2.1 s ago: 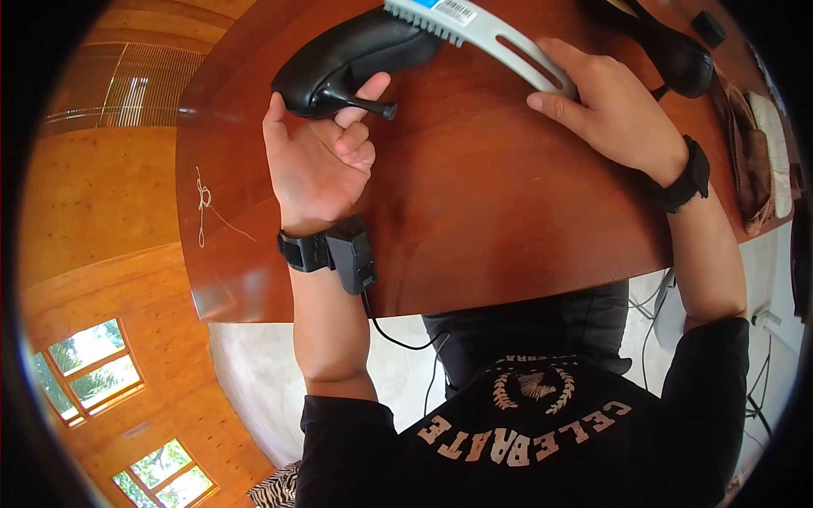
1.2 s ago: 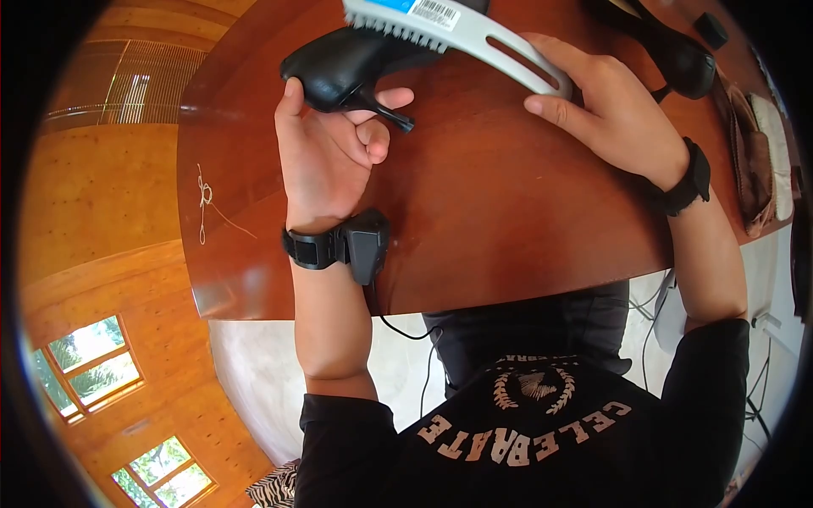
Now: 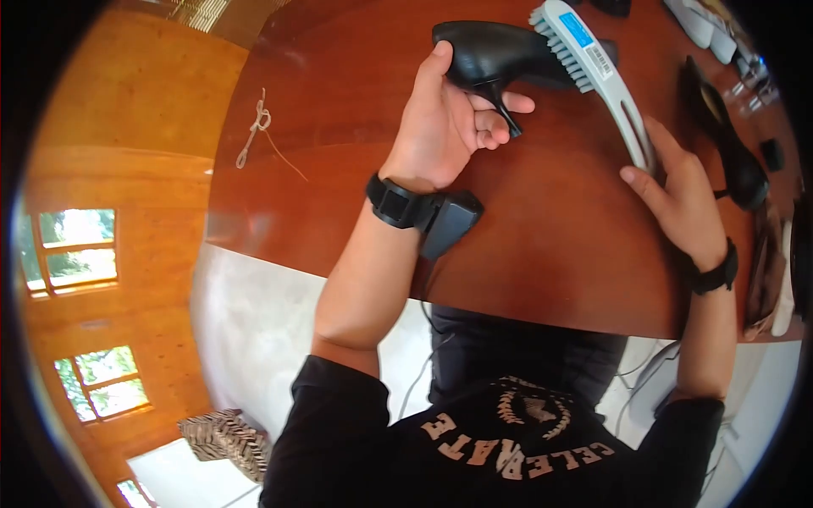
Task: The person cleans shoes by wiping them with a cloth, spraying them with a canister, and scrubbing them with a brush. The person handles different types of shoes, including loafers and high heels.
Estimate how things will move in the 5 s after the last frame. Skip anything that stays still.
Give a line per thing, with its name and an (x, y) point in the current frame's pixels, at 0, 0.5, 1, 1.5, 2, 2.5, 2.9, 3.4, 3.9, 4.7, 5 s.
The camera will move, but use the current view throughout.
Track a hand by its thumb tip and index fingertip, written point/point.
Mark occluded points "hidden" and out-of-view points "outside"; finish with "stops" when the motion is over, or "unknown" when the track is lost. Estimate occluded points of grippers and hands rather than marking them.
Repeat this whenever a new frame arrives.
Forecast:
black high-heeled shoe: (518, 53) (522, 53) (525, 57) (525, 54) (545, 40) (521, 60) (533, 52) (546, 47) (536, 56) (529, 56) (567, 65)
grey shoe brush with blue label: (602, 79) (603, 74) (606, 78) (616, 75) (585, 96) (599, 92) (614, 80) (587, 97) (631, 79) (613, 78) (579, 98)
left hand: (431, 37)/(510, 62) (434, 42)/(501, 58) (424, 47)/(481, 57) (424, 51)/(476, 58) (434, 46)/(495, 61) (434, 48)/(490, 63) (433, 49)/(488, 67) (429, 50)/(488, 67) (426, 50)/(479, 69) (441, 44)/(513, 62) (431, 45)/(512, 63)
right hand: (627, 169)/(635, 119) (625, 171)/(634, 111) (634, 160)/(644, 112) (642, 155)/(655, 121) (623, 177)/(631, 128) (628, 175)/(640, 139) (635, 163)/(650, 138) (621, 183)/(630, 138) (641, 162)/(658, 149) (633, 162)/(642, 133) (619, 185)/(617, 128)

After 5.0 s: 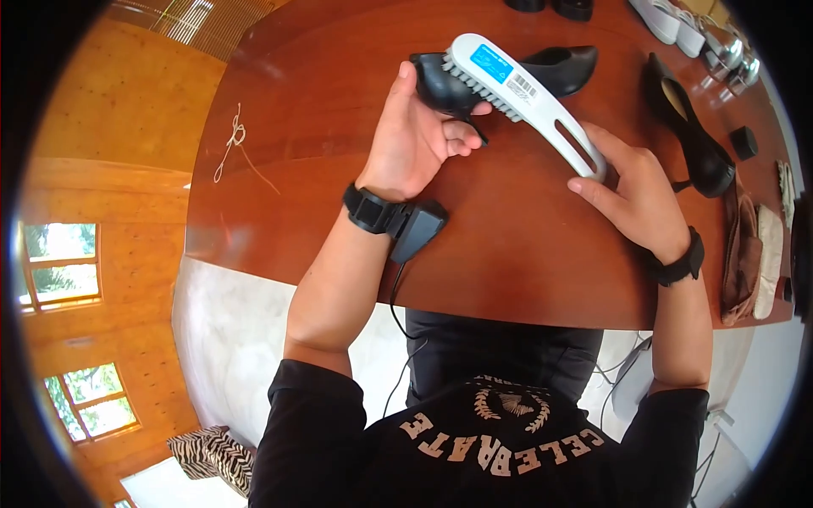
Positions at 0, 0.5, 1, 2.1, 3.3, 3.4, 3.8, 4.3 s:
black high-heeled shoe: (521, 71) (471, 78) (492, 56) (514, 60) (499, 79) stops
grey shoe brush with blue label: (533, 102) (549, 95) (577, 77) (534, 105) (596, 87) (595, 87) (589, 86) (575, 92)
left hand: (390, 60)/(468, 72) (412, 69)/(470, 76) (425, 83)/(446, 68) (435, 77)/(453, 71) (405, 63)/(471, 82) stops
right hand: (576, 183)/(572, 128) (587, 167)/(598, 148) (603, 150)/(621, 152) (583, 177)/(585, 139) (605, 138)/(615, 115) (604, 140)/(613, 114) (601, 146)/(608, 119) (593, 164)/(599, 135)

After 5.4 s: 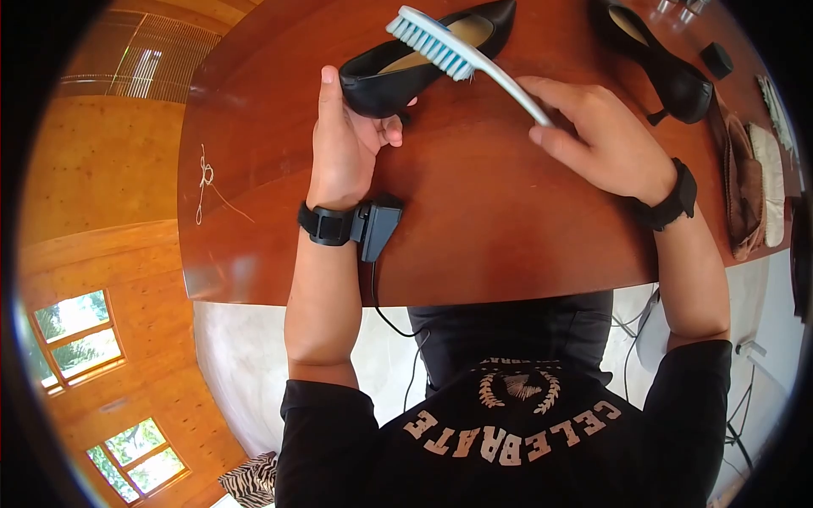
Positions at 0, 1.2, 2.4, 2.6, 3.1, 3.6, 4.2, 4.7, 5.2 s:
black high-heeled shoe: (413, 69) (391, 58) (401, 54) (387, 59) (402, 53) (403, 51) (400, 51) (391, 54) (388, 57)
grey shoe brush with blue label: (475, 61) (503, 22) (520, 42) (487, 64) (536, 40) (497, 52) (529, 15) (534, 13) (492, 50)
left hand: (313, 67)/(396, 65) (299, 71)/(379, 70) (311, 71)/(399, 71) (308, 75)/(395, 72) (308, 76)/(395, 72) (307, 76)/(393, 74) (301, 75)/(377, 70) (296, 76)/(358, 72) (300, 78)/(352, 73)
right hand: (541, 131)/(522, 96) (565, 59)/(546, 33) (547, 97)/(553, 73) (537, 113)/(543, 88) (542, 95)/(563, 85) (544, 117)/(545, 83) (552, 81)/(560, 63) (559, 71)/(565, 63) (530, 125)/(530, 70)

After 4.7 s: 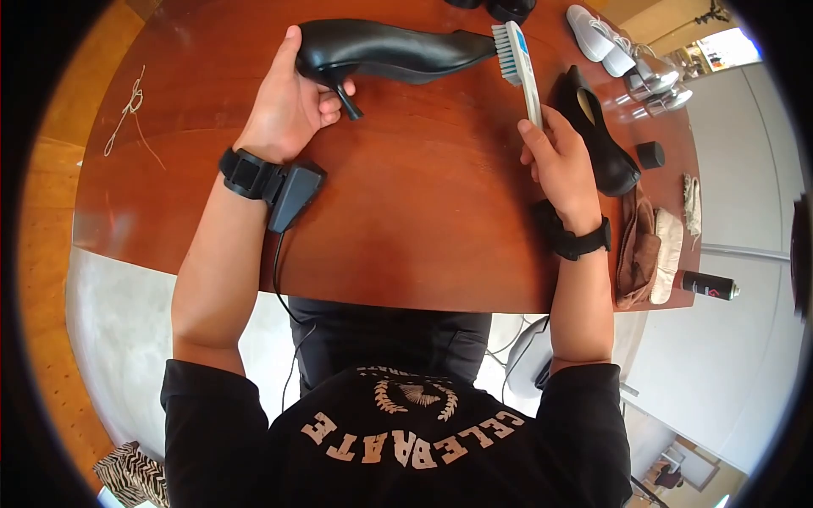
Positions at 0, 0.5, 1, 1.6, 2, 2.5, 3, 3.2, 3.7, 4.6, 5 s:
black high-heeled shoe: (387, 50) (383, 51) (383, 53) (380, 55) (387, 50) (415, 53) (427, 68) (415, 72) (409, 65) (410, 62) (413, 60)
grey shoe brush with blue label: (523, 71) (474, 86) (486, 79) (510, 72) (480, 78) (433, 116) (432, 114) (515, 47) (505, 63) (509, 70) (519, 72)
left hand: (293, 28)/(348, 52) (295, 31)/(341, 50) (288, 28)/(344, 60) (290, 28)/(346, 54) (303, 29)/(363, 56) (329, 39)/(387, 52) (323, 44)/(378, 55) (329, 41)/(376, 53) (329, 39)/(375, 47) (331, 40)/(369, 46) (335, 38)/(366, 46)
right hand: (520, 124)/(523, 118) (479, 159)/(496, 114) (495, 142)/(507, 111) (504, 133)/(517, 112) (486, 150)/(499, 106) (468, 182)/(467, 128) (489, 168)/(488, 121) (543, 118)/(536, 93) (536, 111)/(539, 101) (515, 127)/(529, 105) (536, 119)/(542, 103)

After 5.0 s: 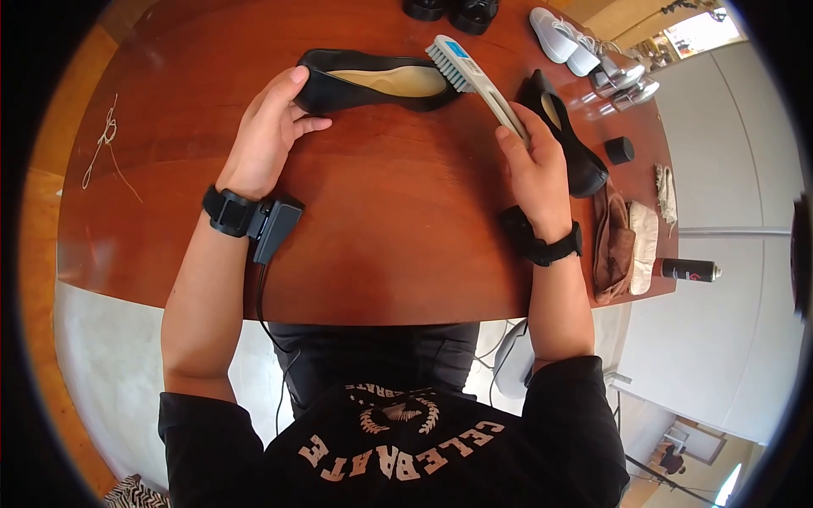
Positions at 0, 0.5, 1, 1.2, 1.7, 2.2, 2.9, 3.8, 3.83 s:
black high-heeled shoe: (375, 81) (377, 82) (377, 84) (374, 84) (389, 89) (380, 130) (396, 108) (388, 107) (387, 109)
grey shoe brush with blue label: (480, 84) (488, 84) (472, 84) (481, 85) (482, 78) (453, 116) (485, 77) (465, 83) (458, 91)
left hand: (297, 66)/(328, 69) (289, 66)/(321, 66) (296, 66)/(334, 72) (293, 66)/(331, 73) (327, 106)/(343, 62) (362, 179)/(353, 44) (358, 184)/(361, 49) (361, 179)/(355, 50) (361, 179)/(354, 49)
right hand: (499, 130)/(505, 112) (500, 131)/(513, 109) (495, 132)/(504, 110) (493, 133)/(507, 110) (500, 132)/(512, 104) (521, 161)/(511, 121) (506, 130)/(509, 110) (501, 143)/(501, 108) (500, 151)/(499, 109)

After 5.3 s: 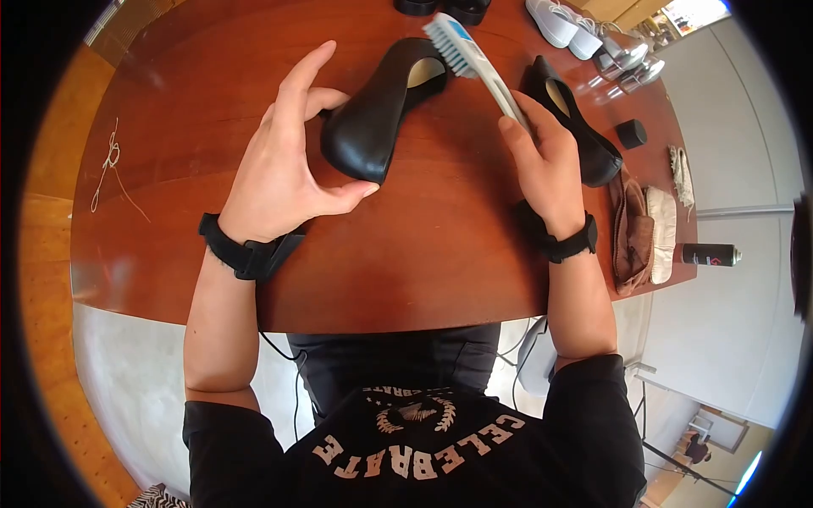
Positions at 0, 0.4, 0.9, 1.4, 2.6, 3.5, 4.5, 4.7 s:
black high-heeled shoe: (381, 108) (375, 120) (372, 126) (384, 105) (409, 71) (396, 106) (352, 83) (349, 80)
grey shoe brush with blue label: (483, 67) (433, 94) (435, 102) (480, 70) (439, 118) (495, 79) (473, 88) (481, 87)
left hand: (363, 182)/(334, 46) (358, 182)/(330, 44) (365, 181)/(329, 41) (362, 181)/(329, 40) (363, 177)/(317, 39) (362, 190)/(351, 54) (275, 73)/(306, 71) (263, 65)/(307, 75)
right hand: (502, 124)/(505, 101) (491, 152)/(484, 102) (497, 165)/(482, 111) (497, 127)/(497, 98) (490, 172)/(486, 117) (500, 117)/(511, 96) (491, 126)/(495, 99) (488, 127)/(494, 106)

